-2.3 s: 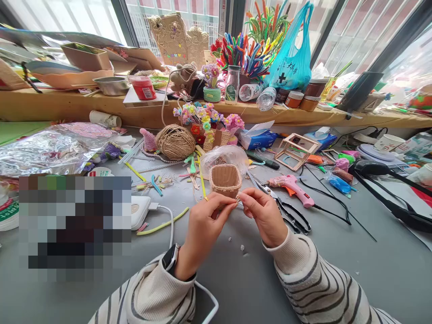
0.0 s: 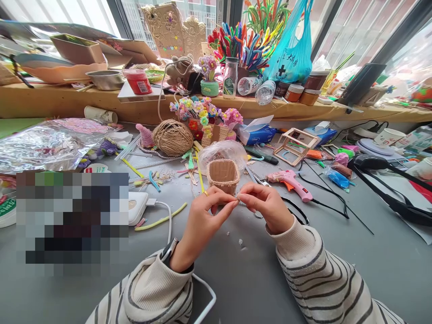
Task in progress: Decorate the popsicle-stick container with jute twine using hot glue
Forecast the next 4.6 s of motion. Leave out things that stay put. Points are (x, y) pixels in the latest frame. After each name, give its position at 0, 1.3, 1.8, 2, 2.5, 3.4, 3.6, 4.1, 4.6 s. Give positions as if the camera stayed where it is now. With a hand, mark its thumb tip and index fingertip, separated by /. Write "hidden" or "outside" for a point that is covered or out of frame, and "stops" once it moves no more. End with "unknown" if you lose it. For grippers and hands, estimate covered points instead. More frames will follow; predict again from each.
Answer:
left hand: (236, 203)/(237, 205) (236, 202)/(236, 206) (238, 205)/(238, 205) (238, 207)/(239, 207) (237, 206)/(238, 206) (231, 204)/(240, 195) (233, 204)/(237, 199) (236, 205)/(239, 196) (234, 201)/(238, 193)

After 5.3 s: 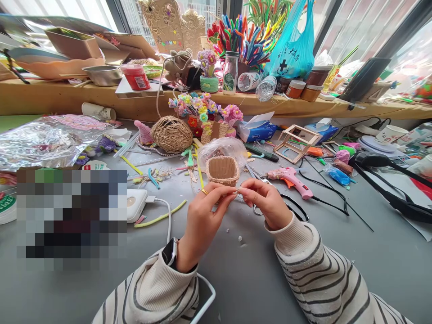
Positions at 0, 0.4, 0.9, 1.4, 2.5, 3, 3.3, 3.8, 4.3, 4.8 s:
pink hot glue gun: (289, 177) (289, 177) (289, 177) (289, 177) (289, 177) (289, 177) (288, 176) (289, 174) (281, 162) (278, 161)
left hand: (232, 197)/(237, 192) (231, 196)/(235, 195) (229, 196)/(234, 192) (233, 199)/(234, 192) (228, 200)/(233, 193) (228, 201)/(232, 195) (226, 200)/(230, 196) stops
right hand: (240, 190)/(241, 194) (239, 192)/(239, 193) (239, 191)/(240, 193) (238, 192)/(239, 195) (239, 191)/(241, 193) (265, 178)/(263, 180) (291, 180)/(305, 178) (285, 182)/(293, 180) (278, 176)/(277, 175) (281, 174)/(274, 172)

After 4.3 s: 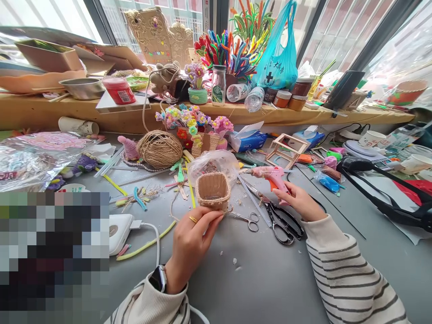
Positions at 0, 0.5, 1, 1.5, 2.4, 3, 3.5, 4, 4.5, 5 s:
short piece of jute twine: (229, 212) (227, 211) (240, 234) (238, 228) (226, 216) (225, 206) stops
pink hot glue gun: (273, 176) (271, 173) (278, 174) (280, 171) (280, 179) (278, 182) (274, 184) (270, 192) (265, 194) (264, 196)
left hand: (218, 220)/(221, 215) (216, 219)/(221, 216) (229, 238)/(234, 236) (229, 230)/(233, 231) (218, 221)/(221, 218) (217, 212)/(219, 209) (216, 212)/(217, 210) (218, 213)/(218, 211) stops
right hand: (272, 190)/(270, 187) (275, 187)/(268, 184) (275, 183)/(273, 188) (281, 180)/(275, 187) (276, 191)/(276, 193) (267, 191)/(279, 195) (269, 193)/(279, 201) (267, 198)/(276, 204) (268, 198)/(276, 205) (266, 198)/(274, 200)

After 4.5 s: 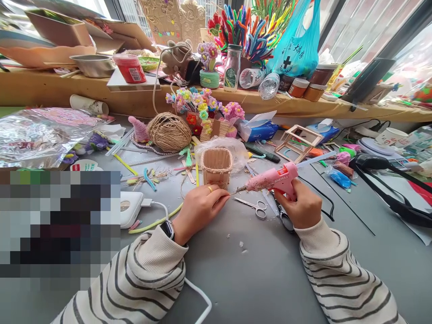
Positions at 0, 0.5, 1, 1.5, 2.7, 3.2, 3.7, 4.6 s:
right hand: (278, 186)/(286, 193) (276, 186)/(283, 189) (275, 187)/(282, 177) (273, 187)/(280, 178) (274, 190)/(280, 174) (273, 189)/(280, 179) (272, 190)/(279, 178) (273, 190)/(278, 175)

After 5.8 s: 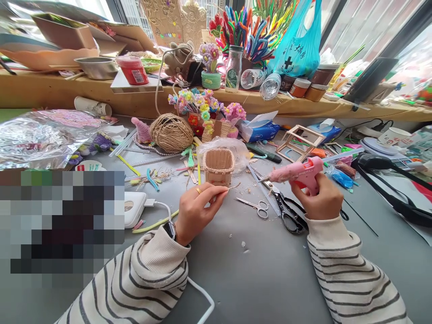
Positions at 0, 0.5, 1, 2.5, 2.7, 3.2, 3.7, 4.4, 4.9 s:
pink hot glue gun: (303, 172) (294, 173) stops
left hand: (224, 195)/(227, 191) (229, 196)/(230, 194) (231, 195)/(232, 196) (233, 199)/(234, 197) (234, 200)/(234, 198) (234, 199)/(235, 199) (232, 197)/(235, 196) (231, 196)/(235, 191) (229, 196)/(240, 191)
right hand: (290, 181)/(303, 180) (293, 174)/(298, 173) (251, 187)/(247, 183) (249, 192)/(244, 189) (249, 192)/(244, 191) (248, 193)/(244, 190) (249, 193)/(244, 192) (246, 196)/(240, 196) (246, 198)/(240, 198)

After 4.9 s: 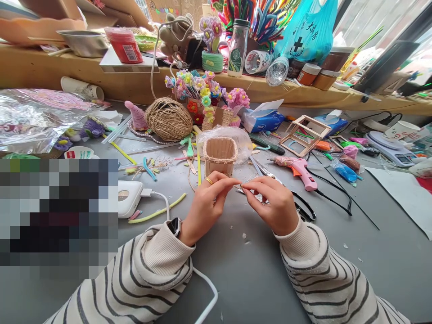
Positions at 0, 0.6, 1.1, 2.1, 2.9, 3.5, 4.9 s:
left hand: (230, 187)/(242, 183) (232, 189)/(240, 185) (235, 189)/(239, 188) (232, 184)/(232, 183) (237, 186)/(238, 186) (234, 184)/(233, 189) (237, 188)/(236, 194)
right hand: (248, 189)/(241, 189) (247, 189)/(242, 189) (247, 190)/(243, 190) (251, 192)/(246, 189) (250, 188)/(247, 189) (251, 191)/(251, 180) (244, 192)/(246, 185)

